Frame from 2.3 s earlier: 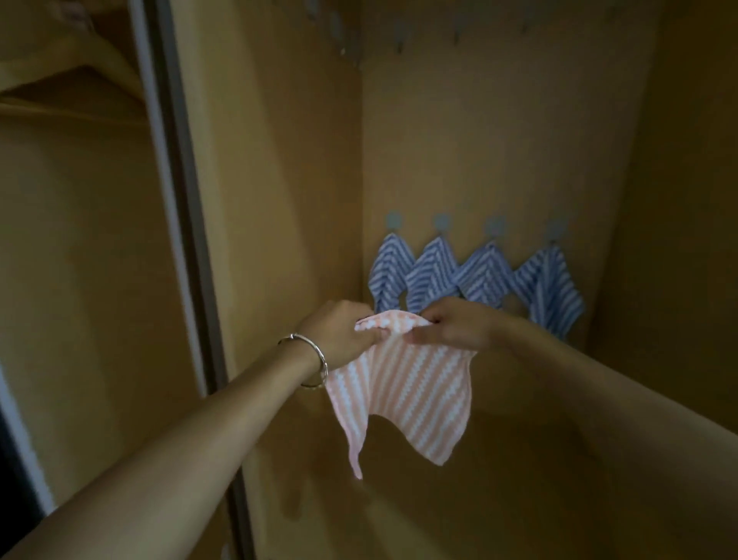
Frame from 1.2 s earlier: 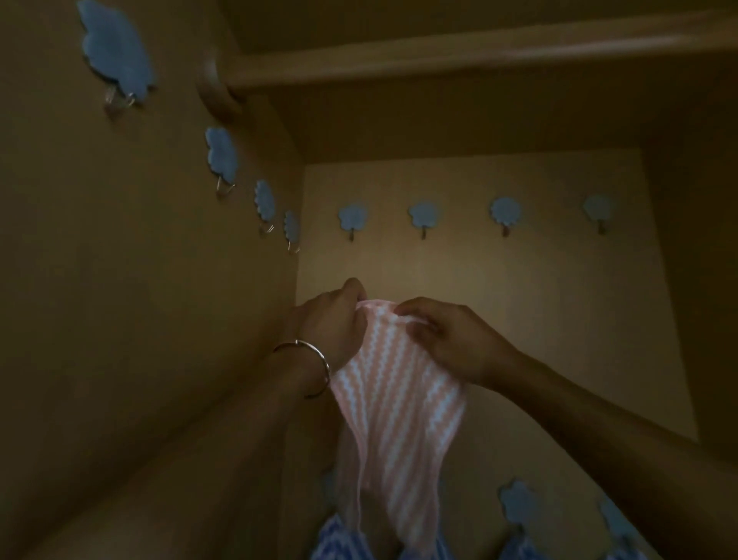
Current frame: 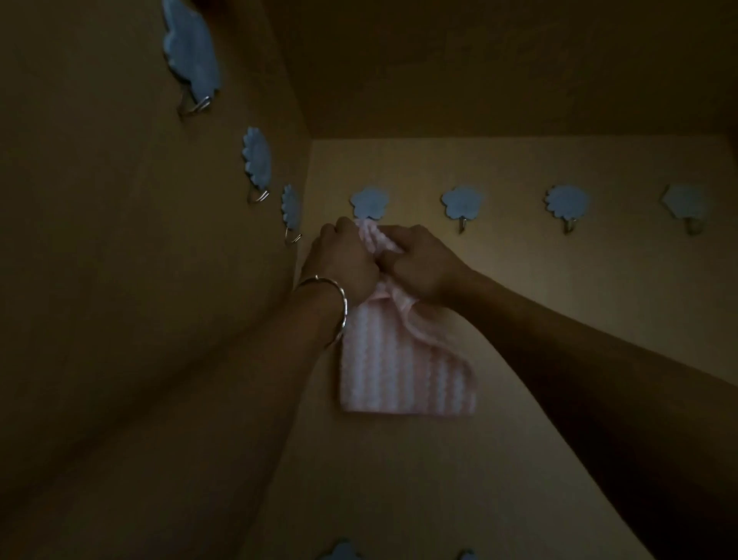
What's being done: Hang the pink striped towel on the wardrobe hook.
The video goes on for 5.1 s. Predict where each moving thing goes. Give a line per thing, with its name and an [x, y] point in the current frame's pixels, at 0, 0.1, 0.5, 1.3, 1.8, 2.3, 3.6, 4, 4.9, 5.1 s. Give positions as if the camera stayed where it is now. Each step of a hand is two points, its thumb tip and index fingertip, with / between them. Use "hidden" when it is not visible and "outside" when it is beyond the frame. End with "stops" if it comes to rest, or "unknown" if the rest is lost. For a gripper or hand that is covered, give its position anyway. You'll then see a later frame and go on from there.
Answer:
pink striped towel: [394, 344] [407, 345] [368, 284] [361, 306] [361, 306] hidden hidden hidden hidden hidden
left hand: [363, 247]/[352, 225] [368, 257]/[356, 225] [383, 352]/[374, 301] outside outside unknown
right hand: [370, 242]/[361, 245] [368, 247]/[362, 244] [375, 350]/[381, 292] outside outside unknown

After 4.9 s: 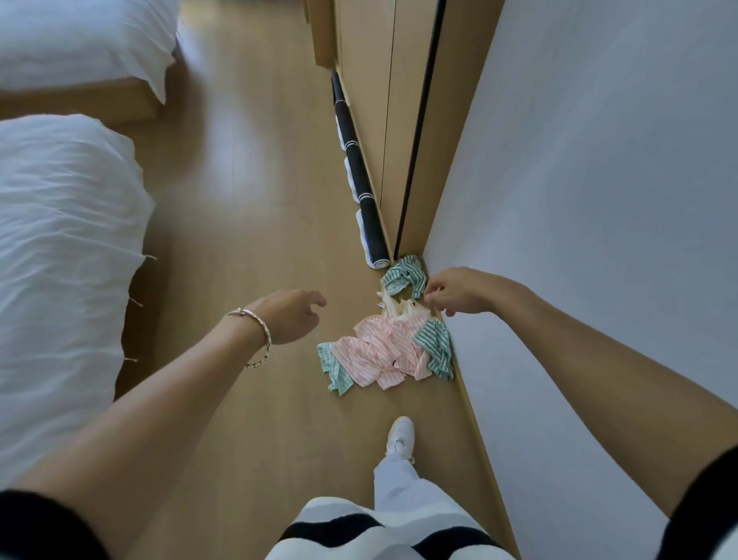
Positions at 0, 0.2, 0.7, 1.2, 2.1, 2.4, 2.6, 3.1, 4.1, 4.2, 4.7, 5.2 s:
pink striped towel: [378, 338] [378, 338] [378, 338] [378, 338] [380, 322] [384, 238] [391, 185] [447, 183] outside outside hidden hidden
left hand: [316, 309]/[328, 299] [345, 292]/[356, 286] [338, 313]/[345, 310] [349, 339]/[355, 335] [365, 316]/[367, 305] [388, 246]/[384, 211] [393, 183]/[399, 146] [440, 108]/[433, 116] outside unknown
right hand: [429, 296]/[429, 307] [431, 285]/[428, 294] [387, 315]/[382, 321] [384, 350]/[382, 350] [385, 302]/[384, 310] [393, 213]/[385, 218] [407, 156]/[395, 159] [475, 111]/[476, 105] unknown

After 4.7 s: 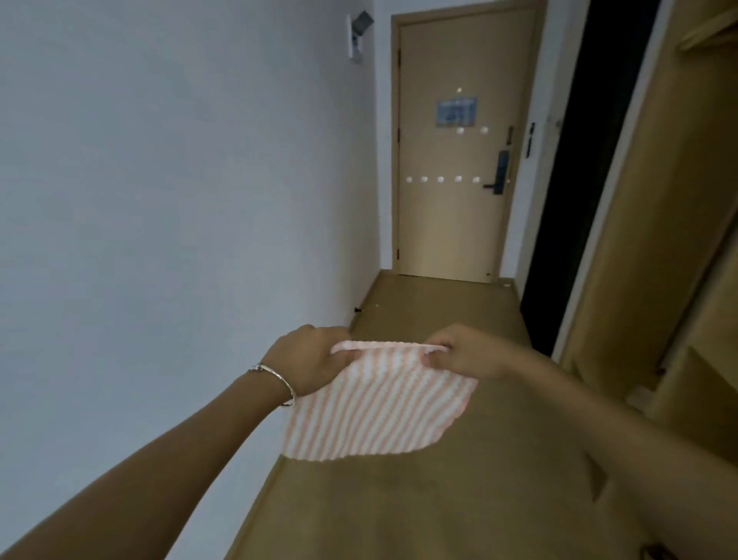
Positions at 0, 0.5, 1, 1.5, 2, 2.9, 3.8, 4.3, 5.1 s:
pink striped towel: [375, 401] [554, 351] [620, 298] outside outside outside outside outside hidden
left hand: [357, 344]/[350, 350] [528, 301]/[521, 316] [623, 259]/[627, 265] outside outside outside outside outside outside
right hand: [421, 356]/[431, 365] [589, 326]/[587, 335] [674, 282]/[671, 293] outside outside outside outside outside outside

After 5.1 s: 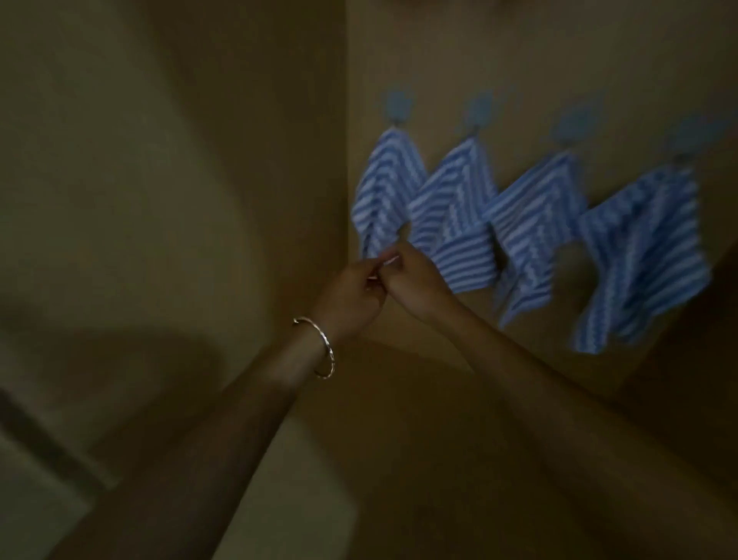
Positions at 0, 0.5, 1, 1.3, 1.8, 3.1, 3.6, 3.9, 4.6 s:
left hand: [386, 280]/[398, 262] outside unknown
right hand: [383, 268]/[375, 263] outside unknown

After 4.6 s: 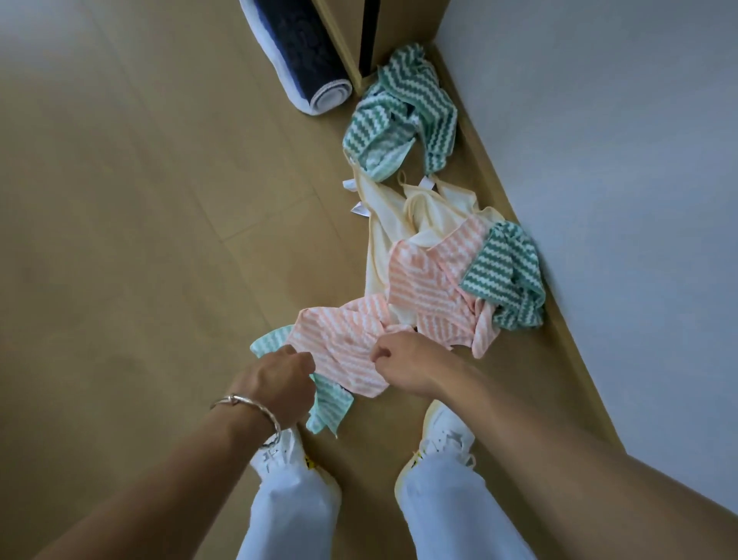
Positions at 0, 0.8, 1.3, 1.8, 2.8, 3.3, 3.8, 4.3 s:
pink striped towel: [344, 341] [351, 337] [544, 26] hidden hidden hidden hidden hidden
left hand: [303, 367]/[313, 358] [307, 331]/[314, 326] unknown
right hand: [382, 353]/[371, 360] [381, 342]/[390, 359] outside unknown

